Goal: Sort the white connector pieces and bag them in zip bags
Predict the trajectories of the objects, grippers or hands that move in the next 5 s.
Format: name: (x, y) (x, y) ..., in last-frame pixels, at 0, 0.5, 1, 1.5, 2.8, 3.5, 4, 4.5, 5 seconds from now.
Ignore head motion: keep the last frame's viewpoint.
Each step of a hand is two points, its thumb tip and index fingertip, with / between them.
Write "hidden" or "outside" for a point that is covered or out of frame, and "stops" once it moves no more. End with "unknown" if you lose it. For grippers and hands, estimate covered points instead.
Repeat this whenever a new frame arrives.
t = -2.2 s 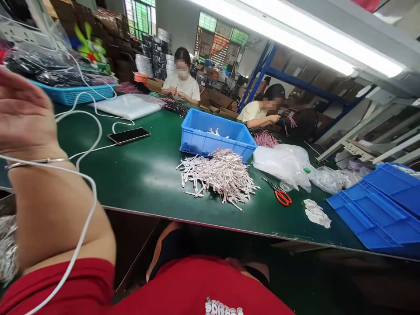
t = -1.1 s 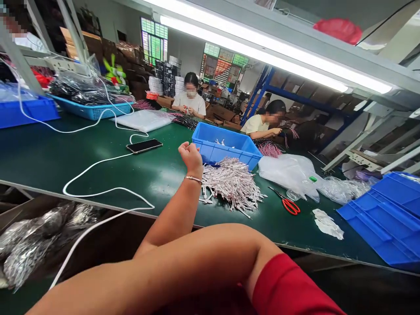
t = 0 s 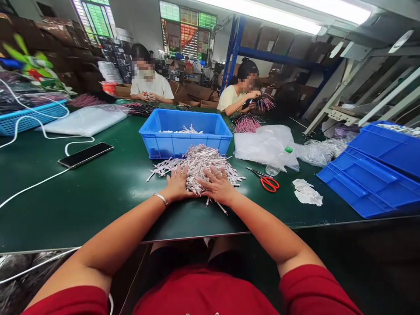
small bunch of white connectors: hidden hidden hidden (205, 174) (180, 208) (192, 200) (176, 211) (156, 217) (173, 209)
left hand: (198, 195)/(186, 166) (209, 191)/(201, 163) (215, 194)/(212, 171) (207, 175)/(204, 173) (184, 194)/(185, 196) (200, 197)/(200, 195) (175, 196)/(182, 196) (151, 202)/(163, 198) (183, 205)/(182, 195)
right hand: (201, 194)/(196, 181) (218, 154)/(214, 152) (217, 160)/(214, 160) (209, 174)/(203, 174) (208, 154)/(208, 157) (216, 201)/(210, 200) (192, 195)/(196, 195) (172, 188)/(173, 191) (191, 193)/(196, 194)

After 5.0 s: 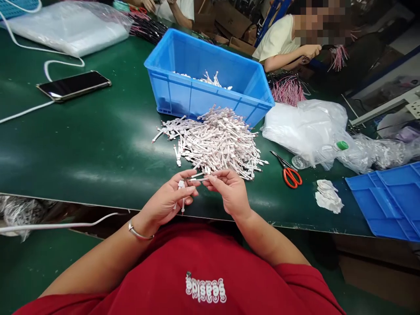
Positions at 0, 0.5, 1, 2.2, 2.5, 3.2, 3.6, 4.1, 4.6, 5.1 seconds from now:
small bunch of white connectors: (183, 189) (178, 204) (170, 196) (173, 197) (164, 199) (189, 195) (203, 193) (194, 199) (159, 185) (160, 167)
left hand: (196, 187)/(195, 173) (192, 184)/(193, 188) (171, 179)/(173, 185) (179, 175)/(176, 186) (171, 174)/(169, 180) unknown
right hand: (209, 177)/(212, 176) (205, 194)/(207, 196) (195, 196)/(194, 198) (185, 204)/(186, 196) (193, 191)/(189, 183) (239, 198)/(240, 196) (236, 186)/(234, 186) (221, 193)/(220, 195) (216, 204)/(214, 209) (215, 207)/(212, 208)

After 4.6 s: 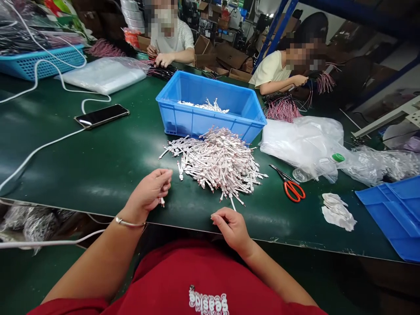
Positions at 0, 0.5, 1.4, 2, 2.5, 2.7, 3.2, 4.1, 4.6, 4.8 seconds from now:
small bunch of white connectors: (161, 197) (163, 180) (173, 213) (174, 215) (183, 211) (184, 211) (190, 214) (191, 218) (210, 200) (212, 200)
left hand: (174, 174)/(171, 176) (165, 179)/(165, 180) (191, 205)/(190, 206) (192, 198)/(188, 205) (189, 191)/(187, 191) (188, 189)/(186, 189) (191, 191)/(202, 198) (175, 189)/(201, 195) (181, 195)/(170, 172) (191, 221)/(198, 205)
right hand: (213, 215)/(212, 221) (212, 219)/(209, 220) (204, 209)/(203, 195) (203, 208)/(205, 212) (180, 223)/(188, 224) (191, 209)/(191, 215) (181, 223)/(185, 235) (180, 229)/(187, 246) (198, 204)/(196, 215) (210, 194)/(205, 201)

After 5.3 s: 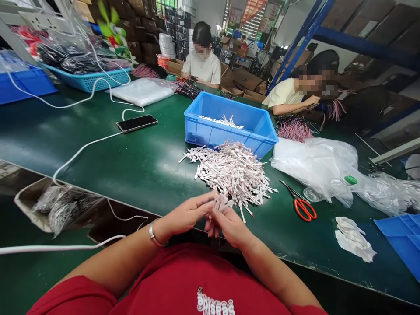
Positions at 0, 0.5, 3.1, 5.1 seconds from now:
small bunch of white connectors: (220, 203) (216, 214) hidden hidden
left hand: (214, 205)/(220, 196) (223, 221)/(229, 214) unknown
right hand: (211, 206)/(208, 220) (204, 220)/(201, 243) (371, 207)/(368, 207) (354, 211)/(368, 212)

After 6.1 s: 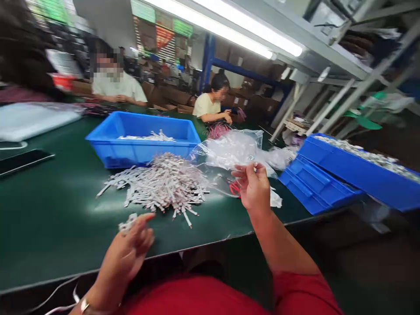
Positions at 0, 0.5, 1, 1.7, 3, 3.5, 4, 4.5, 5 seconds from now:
small bunch of white connectors: (129, 224) outside outside outside (35, 226) (56, 218) (72, 222) (86, 242) (91, 254)
clear zip bag: (220, 164) (31, 209) outside (3, 226) outside outside (19, 214) (16, 210) (30, 212)
left hand: (148, 213)/(158, 213) (36, 234)/(39, 245) (13, 230)/(19, 235) (19, 213)/(20, 230) (33, 240)/(13, 249) (62, 230)/(45, 241) (76, 238)/(63, 248) (89, 251)/(70, 265) (93, 262)/(74, 276)
right hand: (249, 161)/(251, 165) (100, 192)/(120, 175) (42, 223)/(38, 226) (30, 213)/(38, 221) (48, 214)/(15, 199) (34, 200)/(46, 179) (53, 198)/(38, 199) (50, 187)/(53, 191) (49, 187)/(45, 179)

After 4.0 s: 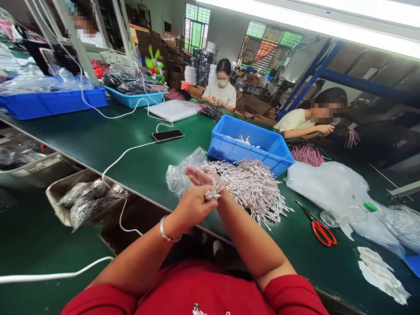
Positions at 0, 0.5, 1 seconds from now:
small bunch of white connectors: (213, 192) (222, 211) (227, 223)
clear zip bag: (190, 173) (195, 171) (201, 176)
left hand: (212, 204)/(208, 207) (222, 219)/(215, 221) (225, 229)/(220, 232)
right hand: (198, 169)/(191, 167) (202, 163)/(203, 166) (204, 163)/(202, 157)

